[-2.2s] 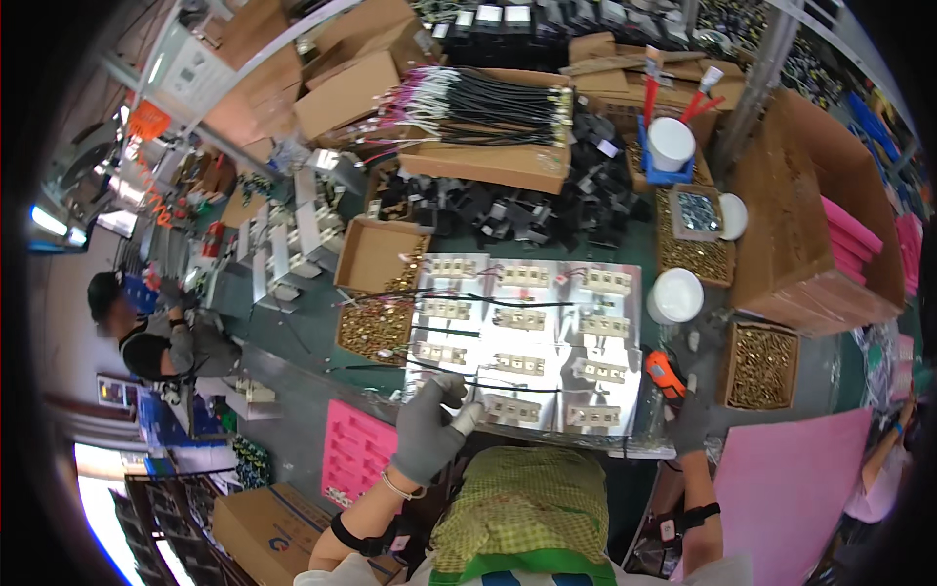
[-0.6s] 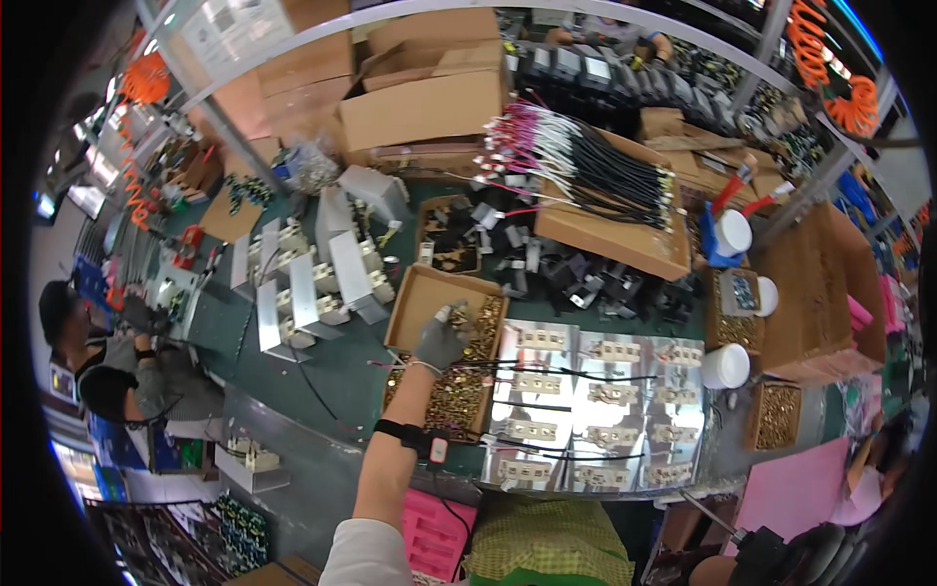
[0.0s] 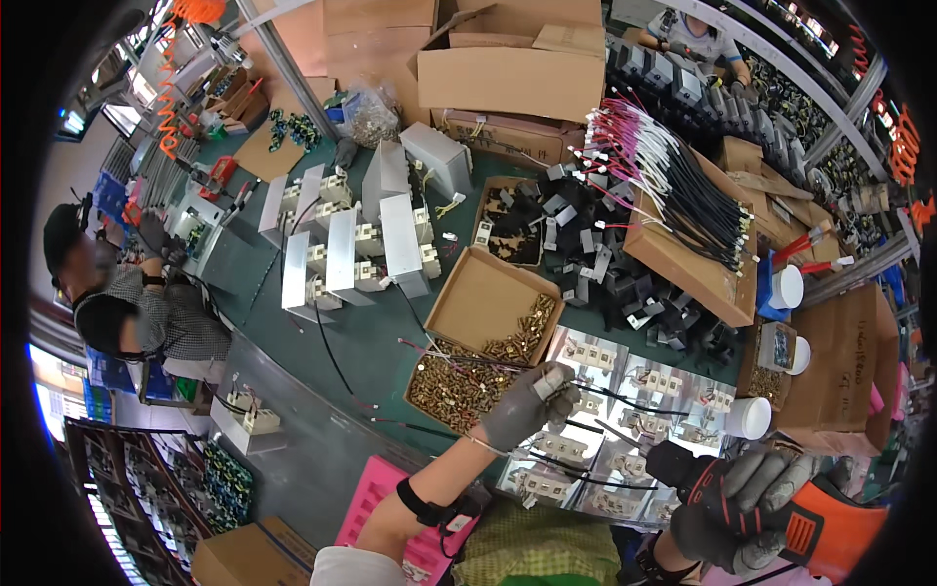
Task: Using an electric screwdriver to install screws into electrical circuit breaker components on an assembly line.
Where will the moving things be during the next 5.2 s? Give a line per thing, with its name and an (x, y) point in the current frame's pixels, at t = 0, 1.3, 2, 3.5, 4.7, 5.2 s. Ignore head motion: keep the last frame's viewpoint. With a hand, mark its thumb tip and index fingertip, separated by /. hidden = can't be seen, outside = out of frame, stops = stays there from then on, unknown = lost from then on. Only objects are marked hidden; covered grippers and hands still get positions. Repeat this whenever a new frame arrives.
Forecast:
orange electric screwdriver: (791, 520) (744, 377) (699, 359) (703, 376) (711, 357) (664, 338)
handful of brass screws: (565, 388) (546, 359) (560, 363) (556, 362) (544, 348) (561, 358)
left hand: (558, 374)/(573, 373) (548, 361)/(551, 353) (556, 375)/(564, 349) (541, 347)/(556, 354) (544, 341)/(555, 343) (570, 371)/(575, 345)
right hand: (766, 536)/(782, 493) (713, 391)/(750, 340) (657, 353)/(696, 319) (688, 391)/(691, 367) (692, 374)/(717, 327) (628, 349)/(673, 297)

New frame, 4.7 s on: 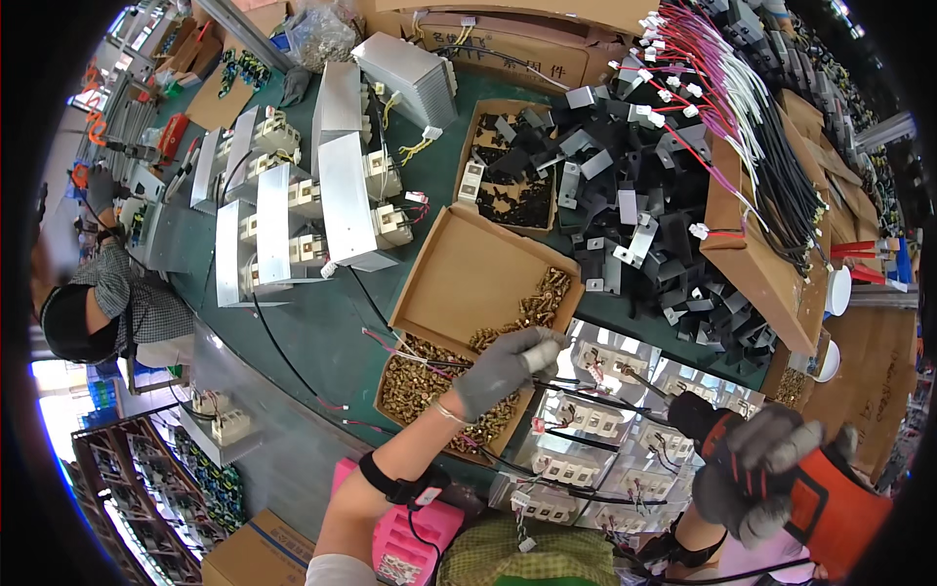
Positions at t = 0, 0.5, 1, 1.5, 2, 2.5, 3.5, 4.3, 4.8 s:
orange electric screwdriver: (798, 486) (743, 422) (689, 423) (700, 410) (777, 445) (757, 440) (754, 424) (753, 400) (749, 389)
handful of brass screws: (556, 352) (578, 361) (596, 369) (520, 332) (503, 364) (497, 387) (505, 457) (503, 516) (501, 518)
left hand: (559, 346)/(571, 342) (586, 373)/(595, 337) (587, 370)/(600, 342) (518, 325)/(538, 313) (500, 357)/(507, 351) (495, 373)/(503, 365) (502, 456)/(510, 435) (492, 514)/(506, 498) (492, 519)/(501, 500)
right hand: (771, 513)/(815, 431) (695, 442)/(759, 340) (673, 406)/(670, 362) (656, 398)/(700, 352) (744, 442)/(802, 375) (714, 442)/(768, 376) (706, 391)/(747, 369) (701, 371)/(745, 359) (691, 374)/(732, 346)

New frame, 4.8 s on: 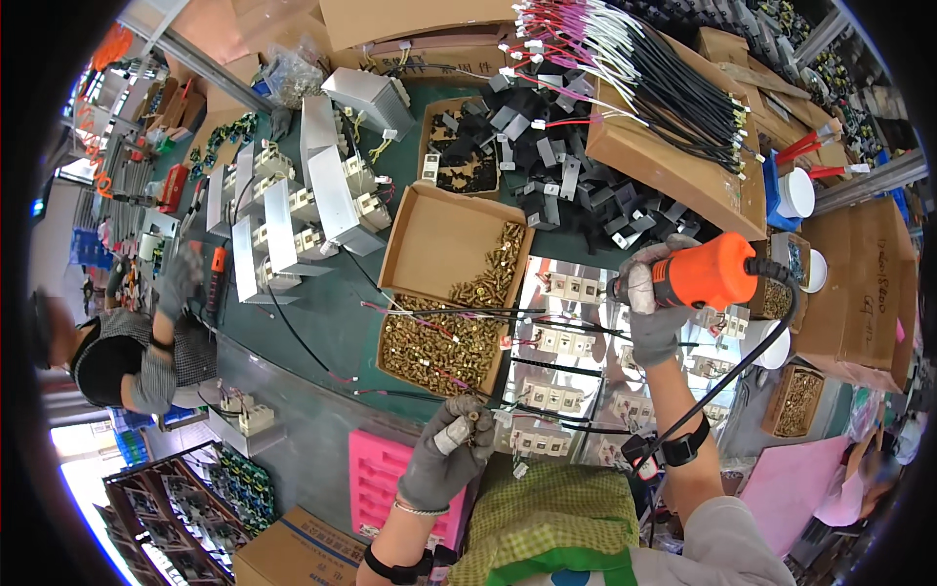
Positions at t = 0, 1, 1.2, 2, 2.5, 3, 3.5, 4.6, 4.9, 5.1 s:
orange electric screwdriver: (694, 275) (679, 262) (767, 318) (847, 493) (811, 347) (789, 331) (833, 363) (833, 417) (824, 424) (827, 403)
handful of brass screws: (473, 425) (486, 425) (521, 410) (641, 419) (630, 393) (620, 369) (611, 348) (635, 371) (643, 372) (613, 355)
left hand: (462, 424)/(472, 410) (475, 423)/(488, 404) (510, 400)/(525, 383) (650, 394)/(655, 414) (614, 334)/(611, 295) (617, 327)/(620, 299) (610, 349)/(620, 333) (631, 347)/(644, 377) (634, 349)/(644, 372) (612, 331)/(622, 349)
right hand: (629, 272)/(663, 240) (614, 272)/(640, 241) (713, 290)/(747, 243) (811, 526)/(830, 485) (782, 335)/(809, 304) (750, 319)/(781, 285) (823, 356)/(826, 325) (817, 440)/(802, 410) (808, 467)/(795, 420) (813, 423)/(850, 353)

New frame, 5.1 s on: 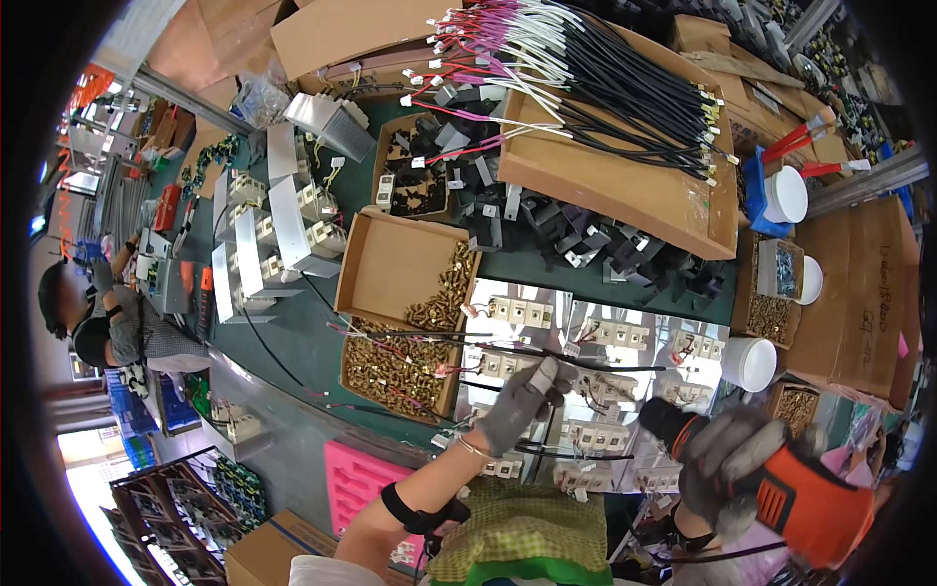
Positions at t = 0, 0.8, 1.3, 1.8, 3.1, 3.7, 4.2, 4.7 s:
orange electric screwdriver: (773, 481) (682, 363) (688, 362) (692, 342) (739, 365) (730, 326) (737, 317) (738, 328)
handful of brass screws: (558, 384) (549, 379) (544, 377) (491, 446) (504, 434) (421, 490) (396, 512) (429, 520)
left hand: (554, 360)/(571, 375) (587, 354)/(586, 315) (539, 376)/(554, 361) (483, 436)/(501, 438) (495, 427)/(511, 421) (413, 483)/(422, 469) (385, 514)/(393, 496) (416, 522)/(422, 503)
right hand: (752, 501)/(817, 422) (610, 352)/(661, 288) (618, 348)/(662, 309) (630, 320)/(675, 297) (676, 352)/(711, 316) (675, 314)/(702, 309) (679, 310)/(701, 306) (678, 324)/(714, 299)

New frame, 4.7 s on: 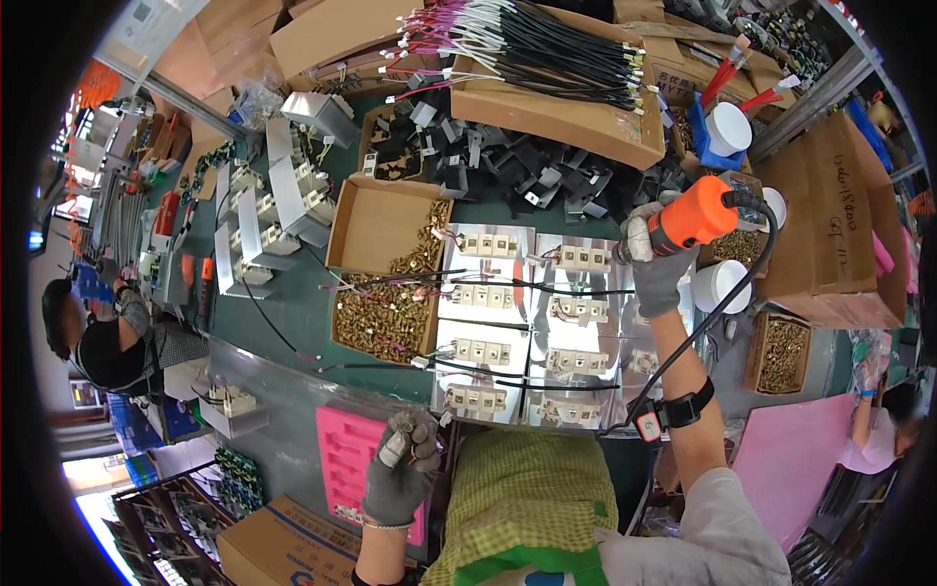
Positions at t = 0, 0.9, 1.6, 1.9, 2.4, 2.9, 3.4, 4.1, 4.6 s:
orange electric screwdriver: (688, 220) (879, 413) (801, 289) (793, 279) (786, 273) (795, 270) (855, 293) (851, 298) (800, 264)
handful of brass screws: (411, 438) (666, 361) hidden hidden hidden hidden (663, 263) (663, 282) hidden
left hand: (398, 438)/(405, 420) (663, 347)/(665, 357) (649, 287)/(643, 260) (644, 284)/(643, 265) (641, 285)/(640, 268) (655, 267)/(644, 253) (654, 261)/(658, 260) (658, 268)/(668, 273) (616, 284)/(616, 261)
right hand: (630, 223)/(659, 198) (863, 460)/(905, 353) (763, 271)/(791, 251) (754, 262)/(785, 242) (742, 264)/(767, 234) (754, 257)/(788, 227) (849, 311)/(835, 287) (841, 333)/(856, 260) (772, 265)/(789, 220)

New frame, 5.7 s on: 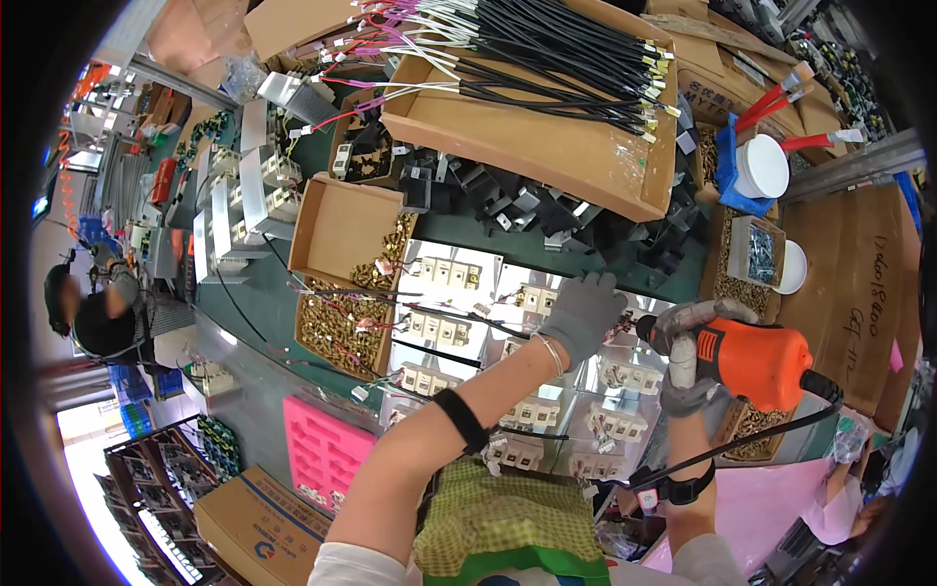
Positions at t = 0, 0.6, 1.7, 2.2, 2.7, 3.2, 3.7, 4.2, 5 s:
orange electric screwdriver: (739, 357) (736, 345) (805, 411) (787, 387) (761, 375) (761, 343) (765, 360) (759, 368) (790, 570)
handful of brass screws: hidden (541, 343) (501, 379) (513, 370) (512, 375) (495, 396) (524, 395) (551, 397) (622, 441)
left hand: (608, 320)/(613, 304) (537, 342)/(550, 345) (489, 379)/(503, 364) (504, 366)/(510, 359) (499, 376)/(508, 365) (485, 393)/(497, 387) (511, 397)/(520, 385) (543, 399)/(550, 384) (618, 439)/(631, 432)
right hand: (675, 332)/(721, 299) (675, 322)/(728, 291) (760, 389)/(821, 356) (747, 364)/(795, 333) (713, 346)/(748, 325) (706, 331)/(742, 302) (717, 334)/(758, 312) (708, 342)/(752, 311) outside/(799, 546)

